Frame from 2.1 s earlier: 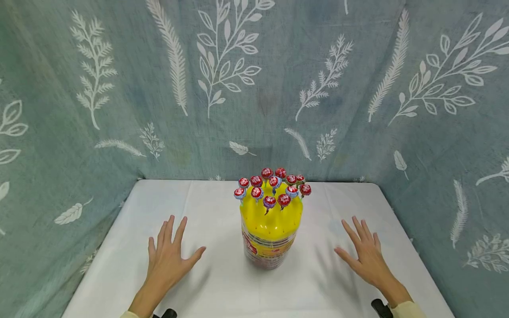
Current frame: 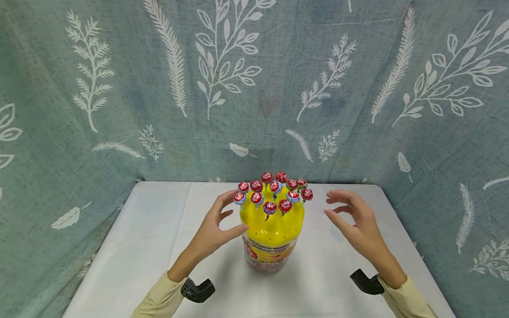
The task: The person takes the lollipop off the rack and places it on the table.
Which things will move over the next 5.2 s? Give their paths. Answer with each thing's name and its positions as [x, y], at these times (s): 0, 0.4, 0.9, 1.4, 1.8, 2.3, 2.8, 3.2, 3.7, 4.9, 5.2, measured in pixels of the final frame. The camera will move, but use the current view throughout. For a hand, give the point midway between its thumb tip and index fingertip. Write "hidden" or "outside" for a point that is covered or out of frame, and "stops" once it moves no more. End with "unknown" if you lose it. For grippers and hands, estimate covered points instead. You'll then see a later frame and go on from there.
red-topped lollipop: [307, 195] [307, 195] [307, 194] [309, 190] [318, 184] [317, 183] [310, 188] [303, 191] hidden hidden hidden
left hand: [233, 207] [247, 205] stops
right hand: [318, 204] [303, 199] [297, 198] [301, 193] [308, 187] [307, 186] [300, 190] [295, 194] [291, 198] [289, 206] [291, 205]

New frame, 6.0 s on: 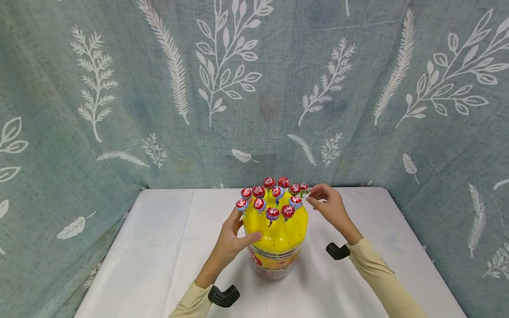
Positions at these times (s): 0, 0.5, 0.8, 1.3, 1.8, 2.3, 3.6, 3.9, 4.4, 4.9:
green and red lollipop: [304, 188] [304, 188] [304, 188] [303, 188] [307, 186] [313, 180] [317, 188] [315, 193] [313, 201] [311, 206]
right hand: [298, 195] [300, 191] [295, 193] [291, 192] [296, 189] [302, 184] [307, 194] [307, 199] [305, 207] [304, 211]

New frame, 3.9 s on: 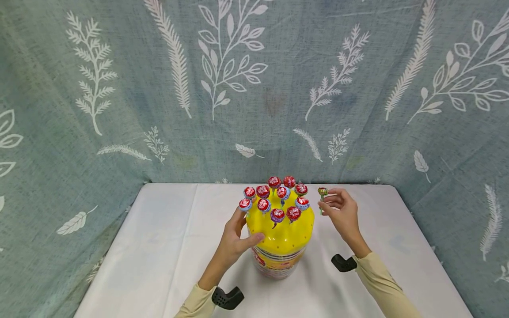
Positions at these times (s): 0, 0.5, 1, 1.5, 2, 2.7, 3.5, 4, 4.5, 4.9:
green and red lollipop: [322, 192] [319, 200] [317, 205] [319, 207] stops
right hand: [313, 197] [310, 205] [309, 209] [311, 212] [309, 213] [313, 211] [314, 202] [312, 198] [310, 199] [300, 204]

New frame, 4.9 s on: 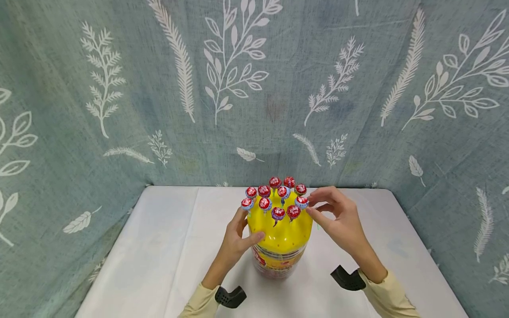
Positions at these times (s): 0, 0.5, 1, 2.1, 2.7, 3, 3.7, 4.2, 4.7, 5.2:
blue and red lollipop: [301, 202] [301, 202] [301, 201] [319, 191] [324, 190] [325, 192] [329, 197] [330, 201] [331, 209] [329, 212]
right hand: [299, 203] [291, 205] [291, 203] [309, 195] [315, 194] [315, 195] [320, 200] [320, 202] [322, 211] [321, 213]

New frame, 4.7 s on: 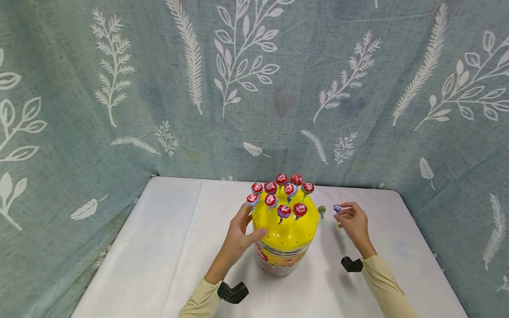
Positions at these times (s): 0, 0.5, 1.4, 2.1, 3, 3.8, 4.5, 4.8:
right hand: [327, 210] [326, 212] [327, 214] [330, 204] [325, 194] [300, 193] stops

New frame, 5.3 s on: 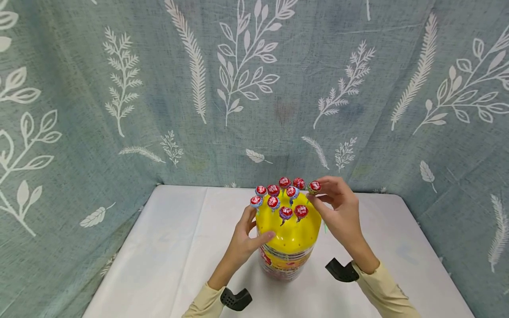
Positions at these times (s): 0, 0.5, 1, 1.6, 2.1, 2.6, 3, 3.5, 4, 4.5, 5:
green and red lollipop: [315, 187] [323, 187] [335, 188] [343, 192] [348, 196] [353, 201] [354, 205] [353, 211] [352, 215] stops
right hand: [303, 190] [311, 189] [324, 190] [332, 195] [338, 199] [343, 203] [345, 207] [344, 213] [344, 217] stops

